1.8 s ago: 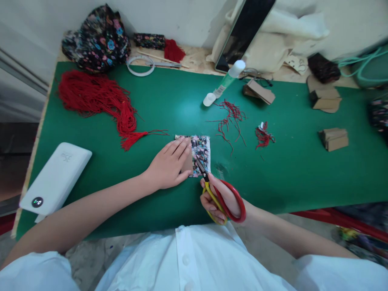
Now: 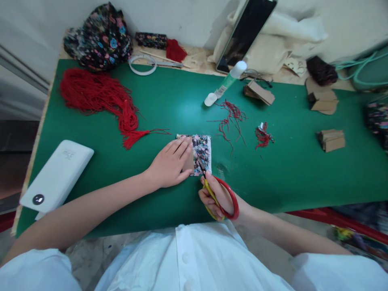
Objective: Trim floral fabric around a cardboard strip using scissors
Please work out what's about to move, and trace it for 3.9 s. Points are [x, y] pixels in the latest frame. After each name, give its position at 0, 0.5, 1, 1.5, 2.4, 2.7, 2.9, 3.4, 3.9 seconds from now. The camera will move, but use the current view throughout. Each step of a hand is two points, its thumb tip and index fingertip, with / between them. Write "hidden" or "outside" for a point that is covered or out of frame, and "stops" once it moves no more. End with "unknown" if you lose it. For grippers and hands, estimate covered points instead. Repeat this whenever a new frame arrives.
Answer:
right hand: [201, 168]/[207, 192] [201, 168]/[207, 191] [203, 162]/[202, 185] [202, 161]/[204, 184] [202, 160]/[211, 193] [204, 158]/[204, 186] [203, 159]/[203, 183] [201, 158]/[205, 185] [199, 163]/[203, 183]

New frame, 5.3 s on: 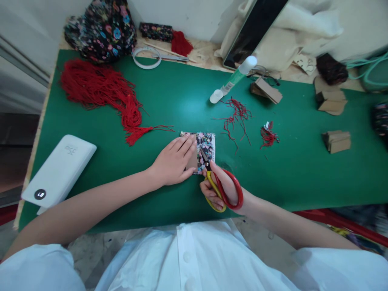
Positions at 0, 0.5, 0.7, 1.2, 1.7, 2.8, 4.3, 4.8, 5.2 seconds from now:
right hand: [204, 156]/[206, 181] [207, 154]/[214, 190] [206, 153]/[211, 187] [205, 154]/[209, 183] [206, 153]/[207, 179] [205, 153]/[214, 186] [207, 154]/[204, 174] stops

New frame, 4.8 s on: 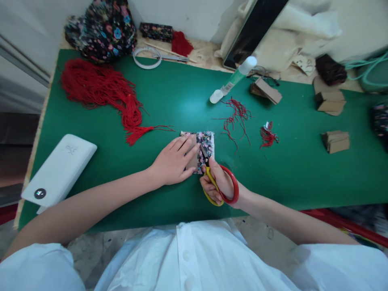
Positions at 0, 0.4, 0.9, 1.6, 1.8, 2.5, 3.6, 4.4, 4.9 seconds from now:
right hand: [207, 153]/[204, 175] [207, 149]/[204, 174] [205, 147]/[208, 174] [207, 146]/[214, 180] [207, 145]/[215, 180] [204, 147]/[214, 181] [197, 158]/[206, 176] [200, 152]/[202, 168] [199, 153]/[207, 176]

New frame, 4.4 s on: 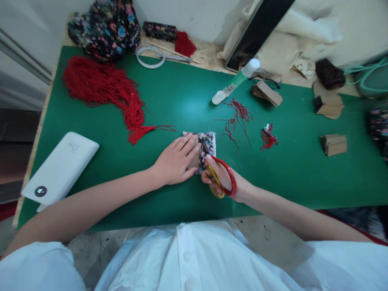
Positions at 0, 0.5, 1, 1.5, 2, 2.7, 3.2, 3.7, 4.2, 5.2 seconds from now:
red and yellow handled scissors: [213, 167] [213, 167] [214, 166] [214, 165] [215, 163] [214, 165] [215, 162] [214, 163] [214, 162] [216, 152]
right hand: [203, 152]/[204, 168] [202, 153]/[209, 176] [203, 147]/[209, 174] [203, 146]/[210, 173] [206, 140]/[206, 165] [203, 147]/[206, 169] [205, 142]/[210, 167] [203, 144]/[208, 168] [204, 146]/[207, 166] [205, 140]/[210, 161]

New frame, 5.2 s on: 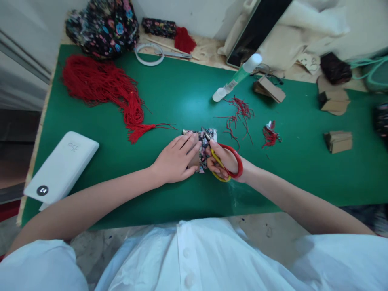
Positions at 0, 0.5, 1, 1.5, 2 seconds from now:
red and yellow handled scissors: [216, 150] [222, 142] [225, 144] [236, 139] [232, 140]
floral fabric scrap with white edge: [209, 141] [209, 141] [209, 141] [213, 153] [199, 92]
left hand: [197, 166]/[201, 143] [196, 167]/[200, 143] [195, 168]/[199, 144] [210, 140]/[208, 138] [186, 101]/[182, 95]
right hand: [205, 138]/[211, 159] [213, 145]/[219, 141] [223, 148]/[219, 136] [232, 144]/[236, 131] [231, 144]/[235, 142]

